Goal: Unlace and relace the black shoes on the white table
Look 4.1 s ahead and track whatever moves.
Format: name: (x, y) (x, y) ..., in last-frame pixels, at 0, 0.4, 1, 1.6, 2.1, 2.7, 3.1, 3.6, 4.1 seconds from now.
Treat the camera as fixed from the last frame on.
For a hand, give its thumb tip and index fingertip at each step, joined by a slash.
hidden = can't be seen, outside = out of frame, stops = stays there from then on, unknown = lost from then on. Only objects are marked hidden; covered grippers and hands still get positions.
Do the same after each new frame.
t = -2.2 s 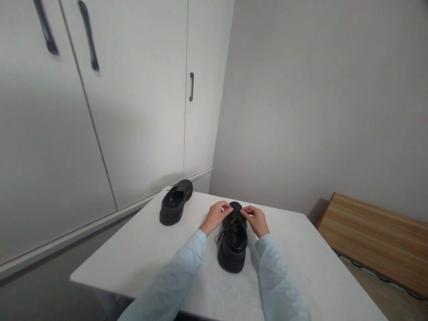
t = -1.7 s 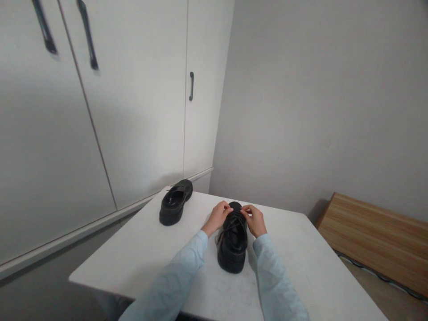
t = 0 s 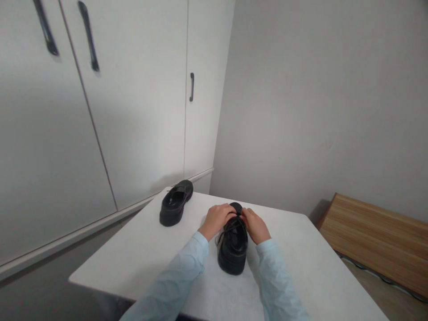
left hand: (235, 215)/(237, 214) (234, 213)/(235, 214) (236, 214)/(235, 214) (230, 211)/(230, 213) (226, 211)/(226, 214) (226, 213)/(225, 216) (228, 213)/(231, 213) (238, 219)/(237, 219) (233, 217)/(233, 218)
right hand: (242, 216)/(240, 217) (244, 216)/(244, 220) (241, 215)/(242, 214) (245, 213)/(246, 219) (247, 219)/(248, 223) (246, 222)/(249, 225) (247, 221)/(246, 222) (240, 216)/(241, 218) (241, 218)/(241, 218)

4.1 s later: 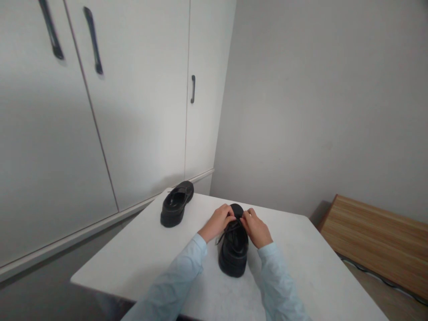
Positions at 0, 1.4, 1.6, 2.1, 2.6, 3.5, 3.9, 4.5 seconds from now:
left hand: (234, 218)/(234, 219) (232, 214)/(230, 217) (229, 213)/(227, 216) (225, 216)/(223, 217) (224, 218)/(221, 218) (230, 213)/(224, 211) (235, 228)/(236, 221) (233, 230)/(234, 222)
right hand: (242, 219)/(242, 219) (246, 219)/(248, 223) (248, 221)/(250, 226) (249, 225)/(251, 228) (248, 227)/(252, 230) (236, 226)/(240, 232) (239, 230)/(239, 221) (240, 225)/(235, 217)

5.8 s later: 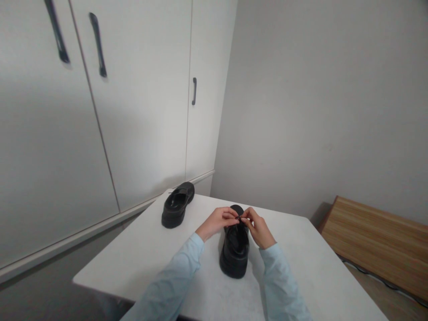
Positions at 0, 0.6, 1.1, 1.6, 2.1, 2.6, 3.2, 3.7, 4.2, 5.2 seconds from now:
left hand: (239, 222)/(237, 217) (243, 227)/(240, 222) (240, 219)/(239, 218) (233, 214)/(232, 216) (229, 206)/(228, 214) (222, 200)/(222, 208) (226, 198)/(226, 205) (216, 194)/(216, 201) (216, 196)/(213, 203) (233, 215)/(232, 211)
right hand: (243, 218)/(243, 219) (241, 216)/(243, 218) (243, 215)/(246, 217) (247, 214)/(250, 216) (248, 216)/(249, 221) (253, 219)/(248, 223) (262, 208)/(261, 220) (264, 208)/(266, 221) (258, 213)/(265, 225) (250, 212)/(254, 215)

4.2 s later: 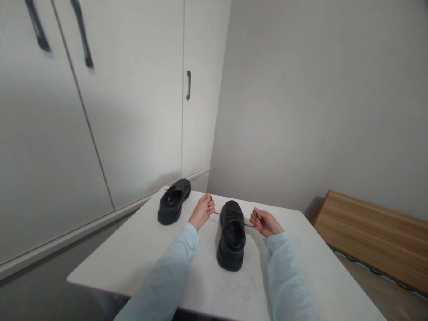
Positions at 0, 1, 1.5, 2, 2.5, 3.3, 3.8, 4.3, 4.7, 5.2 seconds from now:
left hand: (213, 192)/(210, 199) (229, 210)/(229, 206) (233, 218)/(231, 217) (232, 217)/(230, 217) (232, 217)/(232, 217) (222, 218)/(227, 221) (227, 214)/(231, 215) (232, 210)/(234, 210) (234, 215)/(234, 214) (234, 216)/(234, 216)
right hand: (254, 208)/(261, 219) (247, 207)/(250, 209) (238, 227)/(242, 225) (237, 225)/(244, 234) (240, 218)/(233, 216) (238, 213)/(233, 213) (237, 212)/(232, 216) (235, 213)/(232, 218) (234, 216)/(230, 215) (235, 217)/(230, 214)

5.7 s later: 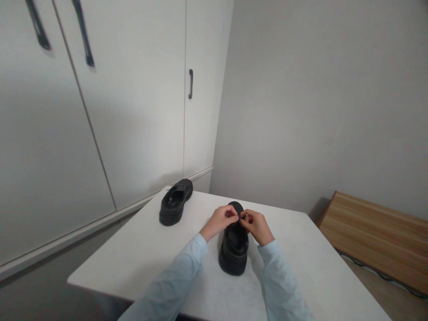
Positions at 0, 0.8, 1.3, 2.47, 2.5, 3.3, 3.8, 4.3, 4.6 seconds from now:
left hand: (238, 218)/(237, 219) (237, 218)/(236, 218) (229, 219)/(230, 220) (232, 219)/(228, 223) (232, 219)/(227, 223) (229, 220)/(224, 223) (226, 206)/(225, 212) (227, 213)/(230, 212) (226, 213)/(229, 211)
right hand: (241, 221)/(239, 220) (243, 219)/(246, 219) (248, 221)/(250, 223) (245, 219)/(250, 229) (245, 220)/(250, 229) (243, 224)/(250, 232) (248, 213)/(248, 218) (238, 218)/(236, 220) (229, 247)/(227, 242)

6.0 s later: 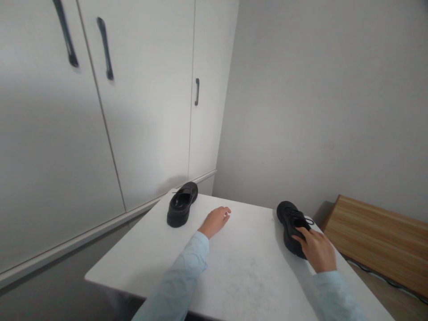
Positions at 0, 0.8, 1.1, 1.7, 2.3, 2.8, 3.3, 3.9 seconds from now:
black leather shoe: (294, 228) (302, 231) (305, 234) stops
black leather shoe: (182, 204) (182, 204) (182, 204) (182, 202) (191, 203) (220, 207) (238, 226) (244, 228)
left hand: (229, 215)/(231, 214) (226, 213)/(228, 214) (210, 202)/(213, 200) (189, 202)/(190, 199) (198, 202)/(201, 204) (229, 212)/(233, 207) (252, 237)/(255, 235) (265, 248)/(265, 239)
right hand: (294, 233)/(296, 230) (308, 240)/(305, 233) (261, 231)/(259, 226) (237, 234)/(232, 231) (239, 231)/(234, 229) (247, 223)/(243, 219) (253, 218)/(252, 211) (258, 220)/(255, 214)

